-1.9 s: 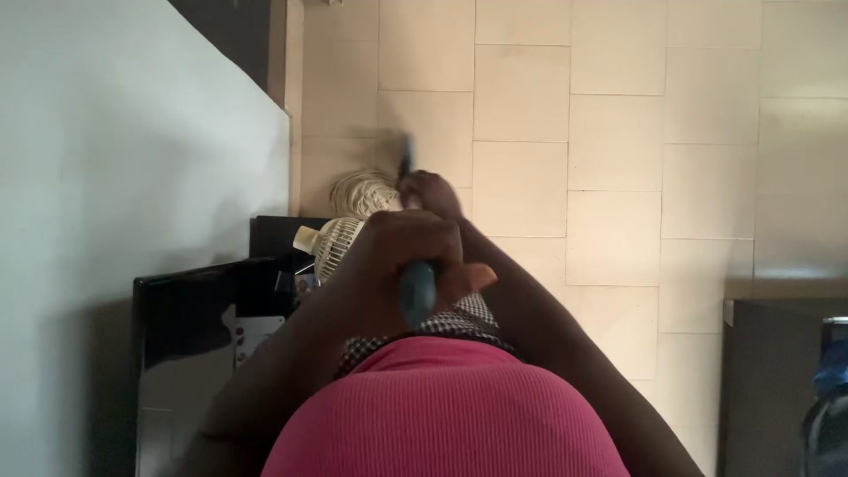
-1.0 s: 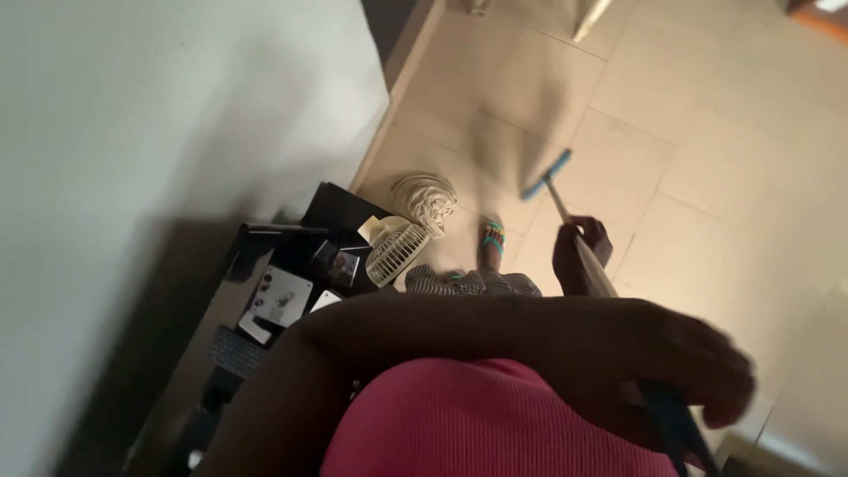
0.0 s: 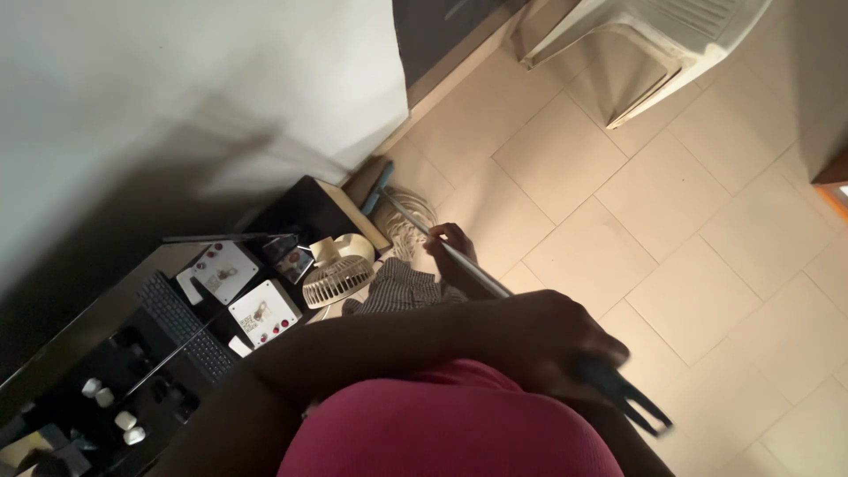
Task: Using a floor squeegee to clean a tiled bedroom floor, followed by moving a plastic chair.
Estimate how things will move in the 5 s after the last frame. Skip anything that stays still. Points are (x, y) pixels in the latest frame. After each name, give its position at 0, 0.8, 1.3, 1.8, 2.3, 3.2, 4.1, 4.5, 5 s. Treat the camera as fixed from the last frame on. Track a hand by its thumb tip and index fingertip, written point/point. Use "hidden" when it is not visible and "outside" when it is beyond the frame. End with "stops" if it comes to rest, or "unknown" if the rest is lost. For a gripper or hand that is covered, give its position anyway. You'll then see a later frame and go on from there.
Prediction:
blue broom with long metal handle: (477, 273) (478, 229) (425, 253) (459, 252) (452, 292) (483, 315) (539, 305) (509, 253) (577, 298)
left hand: (601, 402)/(596, 381) (535, 333)/(523, 316) (417, 450)/(383, 396) (474, 310)/(442, 295) (412, 428)/(396, 381) (452, 423)/(413, 386) (560, 376)/(530, 357) outside/(573, 406) (636, 394)/(600, 358)
right hand: (428, 240)/(430, 239) (455, 196)/(457, 194) (445, 200)/(441, 201) (470, 242)/(472, 240) (466, 271)/(467, 264) (491, 292)/(498, 290) (526, 288)/(526, 289) (468, 219)/(474, 220) (544, 277)/(545, 277)

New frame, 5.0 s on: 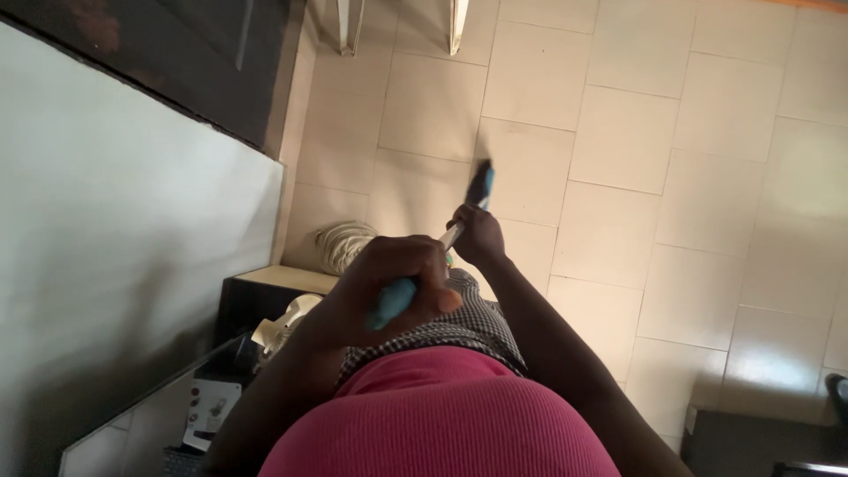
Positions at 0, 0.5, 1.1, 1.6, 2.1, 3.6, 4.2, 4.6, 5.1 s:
blue broom with long metal handle: (450, 237) (390, 232) (475, 231) (349, 180) (415, 147) (328, 115) (373, 124) (354, 133) (449, 158)
left hand: (457, 312)/(415, 302) (478, 327)/(451, 320) (519, 338)/(472, 305) (425, 223)/(384, 219) (394, 162)/(353, 152) (323, 134)/(295, 130) (320, 173)/(288, 140) (378, 177)/(345, 156) (430, 198)/(406, 184)
right hand: (450, 228)/(451, 227) (376, 214)/(377, 221) (472, 219)/(465, 223) (363, 177)/(364, 187) (436, 161)/(427, 163) (345, 119)/(344, 115) (406, 134)/(401, 136) (364, 148)/(362, 150) (461, 157)/(466, 151)

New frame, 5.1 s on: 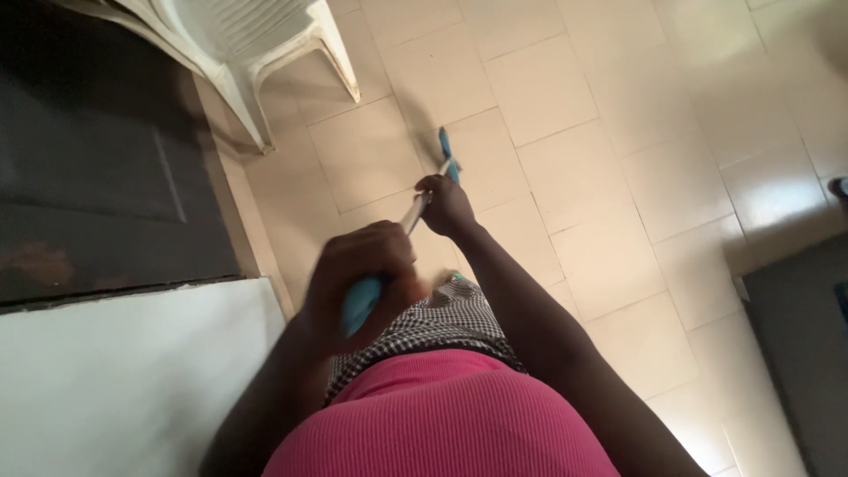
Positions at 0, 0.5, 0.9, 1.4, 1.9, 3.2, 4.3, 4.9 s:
blue broom with long metal handle: (413, 216) (453, 279) (500, 268) (519, 287) (524, 242) (463, 280) (540, 354) (574, 349)
left hand: (427, 289)/(399, 285) (533, 418)/(467, 382) (587, 389)/(535, 362) (676, 452)/(595, 402) (568, 324)/(591, 267) (484, 352)/(512, 330) (616, 436)/(610, 419) outside
right hand: (420, 198)/(421, 190) (433, 273)/(434, 267) (477, 245)/(477, 240) (476, 269)/(475, 267) (503, 245)/(505, 249) (445, 231)/(449, 232) (505, 339)/(508, 338) (536, 281)/(538, 283)

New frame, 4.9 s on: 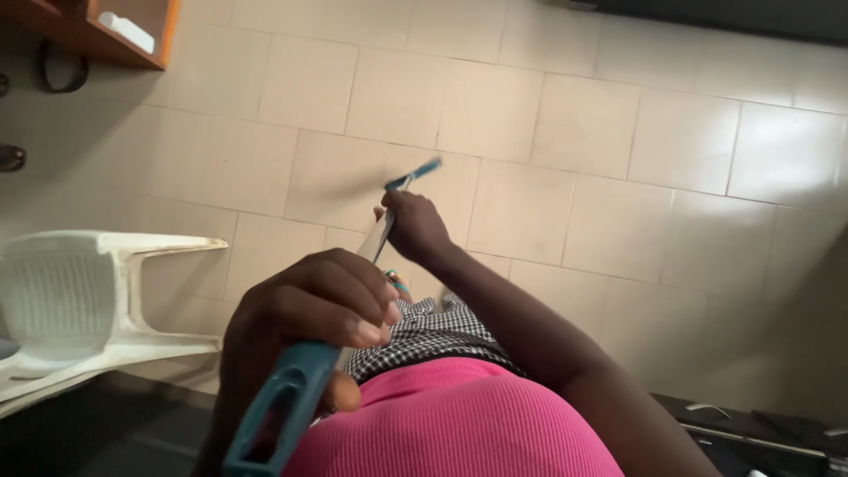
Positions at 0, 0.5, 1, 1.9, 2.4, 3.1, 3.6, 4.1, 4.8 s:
blue broom with long metal handle: (376, 240) (454, 276) (470, 246) (459, 257) (375, 231) (364, 279) (341, 245) (399, 273) (341, 274)
left hand: (353, 406)/(362, 332) (474, 417)/(442, 345) (521, 280)/(500, 286) (500, 303)/(455, 297) (389, 402)/(355, 332) (329, 384)/(308, 341) (320, 379)/(287, 331) (328, 305)/(318, 302) (223, 432)/(235, 354)
right hand: (378, 211)/(386, 210) (455, 271)/(457, 265) (461, 246)/(458, 239) (459, 255)/(454, 245) (380, 209)/(387, 200) (384, 274)/(389, 267) (359, 213)/(367, 213) (434, 276)/(434, 266) (363, 263)/(376, 258)

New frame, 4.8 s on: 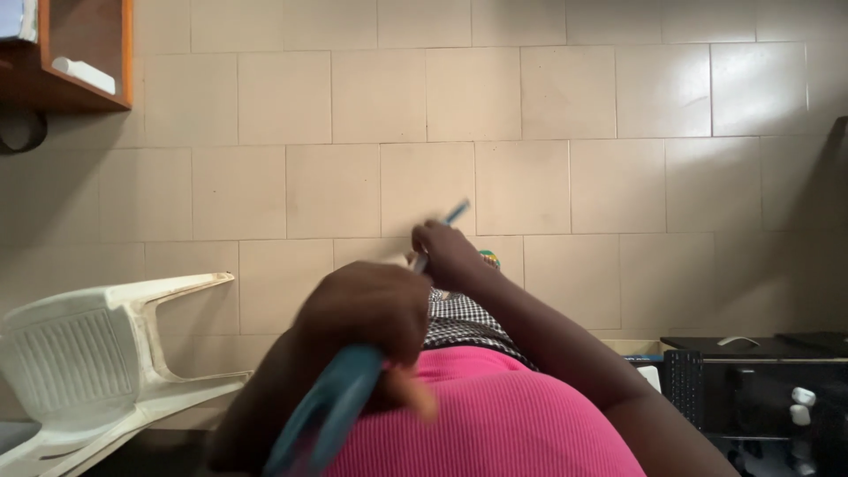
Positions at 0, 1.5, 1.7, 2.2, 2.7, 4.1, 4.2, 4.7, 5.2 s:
blue broom with long metal handle: (419, 265) (416, 226) (410, 237) (456, 260) (491, 199) (609, 177) (618, 182) (568, 173) (610, 161)
left hand: (428, 428)/(393, 351) (432, 272)/(401, 287) (432, 328)/(380, 312) (503, 372)/(449, 332) (609, 269)/(552, 261) outside/(780, 215) outside/(799, 211) (728, 201)/(677, 197) outside/(771, 96)
right hand: (411, 258)/(421, 251) (420, 203)/(423, 203) (419, 204)/(426, 197) (448, 266)/(450, 252) (459, 191)/(456, 183) (536, 179)/(540, 175) (549, 195)/(552, 187) (507, 174)/(504, 171) (565, 195)/(561, 191)

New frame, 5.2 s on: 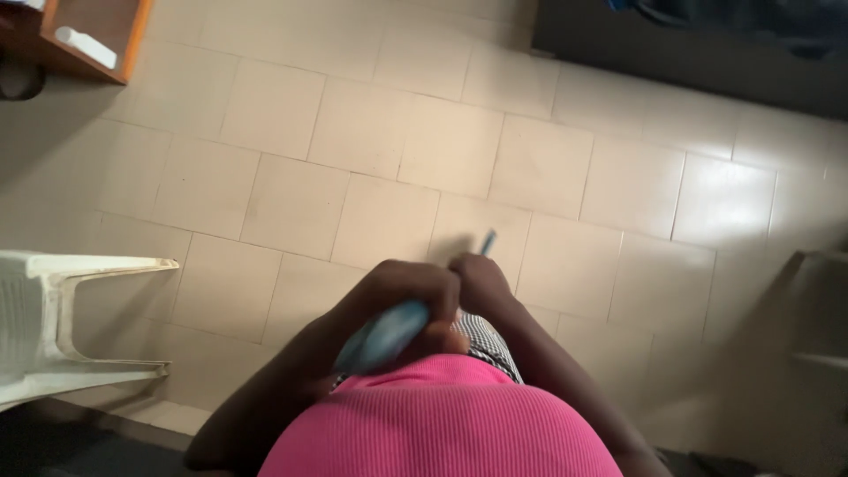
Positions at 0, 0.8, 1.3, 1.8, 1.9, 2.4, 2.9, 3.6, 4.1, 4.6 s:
blue broom with long metal handle: (444, 278) (399, 246) (413, 279) (392, 243) (383, 247) (450, 261) (406, 218) (384, 201) (417, 255) (377, 203)
left hand: (459, 337)/(442, 304) (430, 343)/(381, 320) (439, 377)/(392, 344) (418, 372)/(376, 326) (375, 411)/(335, 334) (445, 273)/(424, 277) (394, 266)/(358, 243) (378, 250)/(339, 233) (364, 251)/(347, 258) (353, 302)/(333, 254)
right hand: (454, 282)/(453, 276) (396, 224)/(400, 222) (410, 281)/(414, 267) (384, 210)/(394, 209) (386, 216)/(400, 219) (454, 271)/(454, 261) (414, 204)/(421, 210) (393, 186)/(404, 195) (431, 270)/(435, 272) (384, 179)/(395, 188)

